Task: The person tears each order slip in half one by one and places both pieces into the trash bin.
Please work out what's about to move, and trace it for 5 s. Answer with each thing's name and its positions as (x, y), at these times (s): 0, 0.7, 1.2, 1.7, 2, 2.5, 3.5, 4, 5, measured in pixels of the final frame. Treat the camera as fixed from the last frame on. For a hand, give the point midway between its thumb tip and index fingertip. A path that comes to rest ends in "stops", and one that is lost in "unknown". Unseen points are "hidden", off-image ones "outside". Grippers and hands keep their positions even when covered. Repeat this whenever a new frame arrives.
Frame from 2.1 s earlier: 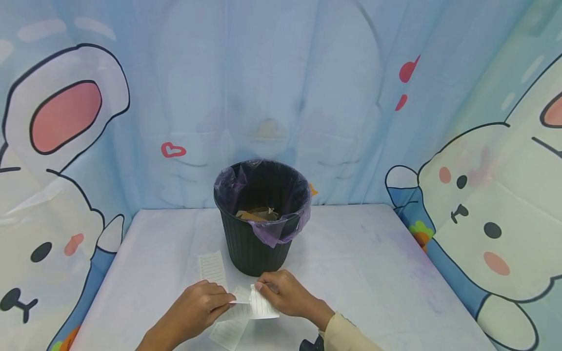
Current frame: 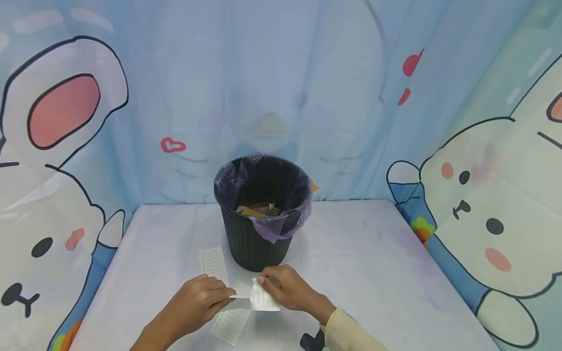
white printed order slip: (257, 298) (259, 298) (259, 298) (259, 297) (259, 296) (258, 295) (259, 294) (263, 295) (285, 235)
left hand: (250, 295) (251, 296) (251, 296) (251, 297) (251, 296) (249, 294) (249, 293) (248, 294) (235, 212)
right hand: (275, 279) (276, 279) (276, 279) (277, 278) (278, 278) (277, 276) (278, 276) (280, 276) (303, 221)

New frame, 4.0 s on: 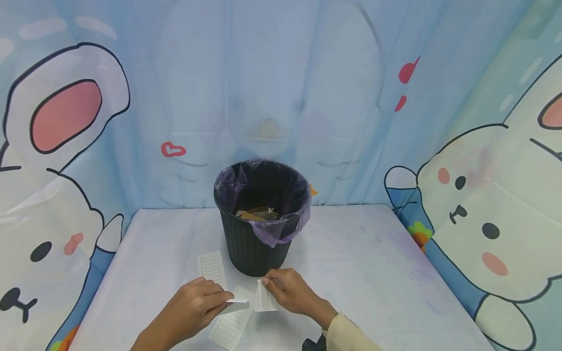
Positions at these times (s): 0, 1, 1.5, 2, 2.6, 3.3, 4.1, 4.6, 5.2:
white printed order slip: (263, 299) (284, 238) (283, 186) (279, 190) hidden hidden hidden hidden hidden
white printed order slip: (232, 323) (232, 323) (232, 323) (232, 323) (232, 323) (232, 323) (240, 314) stops
left hand: (248, 298) (235, 216) (247, 183) (253, 186) (255, 189) (237, 236) (251, 312) stops
right hand: (279, 280) (302, 225) (305, 173) (297, 178) (296, 179) (306, 226) (303, 280) (304, 283) (298, 282)

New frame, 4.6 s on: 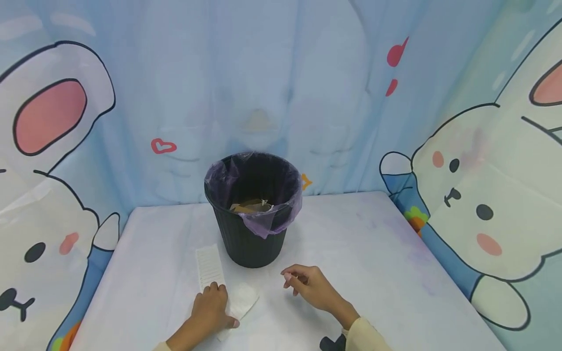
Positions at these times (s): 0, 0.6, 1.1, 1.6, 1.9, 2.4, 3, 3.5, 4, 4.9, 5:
white printed order slip: (238, 306) (236, 308) (232, 297) (234, 294) (234, 294) (235, 293) (233, 298) (238, 295) stops
left hand: (247, 303) (249, 302) (246, 295) (247, 292) (247, 291) (249, 284) (251, 283) (254, 282) stops
right hand: (299, 273) (292, 272) (274, 268) (255, 278) (255, 280) (256, 279) (257, 280) (260, 278) (260, 276) stops

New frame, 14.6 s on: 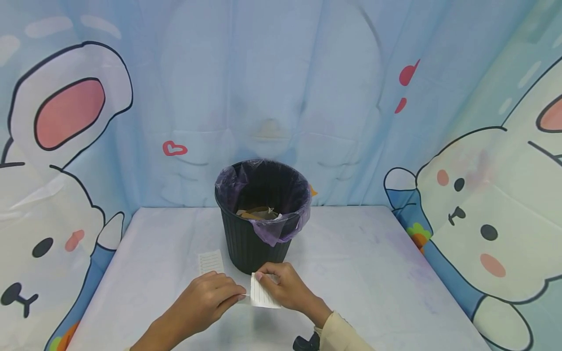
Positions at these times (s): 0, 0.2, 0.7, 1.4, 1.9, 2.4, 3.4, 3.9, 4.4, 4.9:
white printed order slip: (255, 295) (255, 295) (255, 295) (256, 293) (257, 293) (258, 292) (257, 292) (257, 292) (260, 292) (266, 284)
left hand: (261, 293) (261, 294) (261, 294) (262, 294) (262, 293) (265, 294) (263, 294) (263, 293) (262, 290) (260, 260)
right hand: (272, 274) (272, 274) (272, 274) (273, 274) (274, 273) (275, 273) (274, 273) (274, 272) (275, 272) (279, 265)

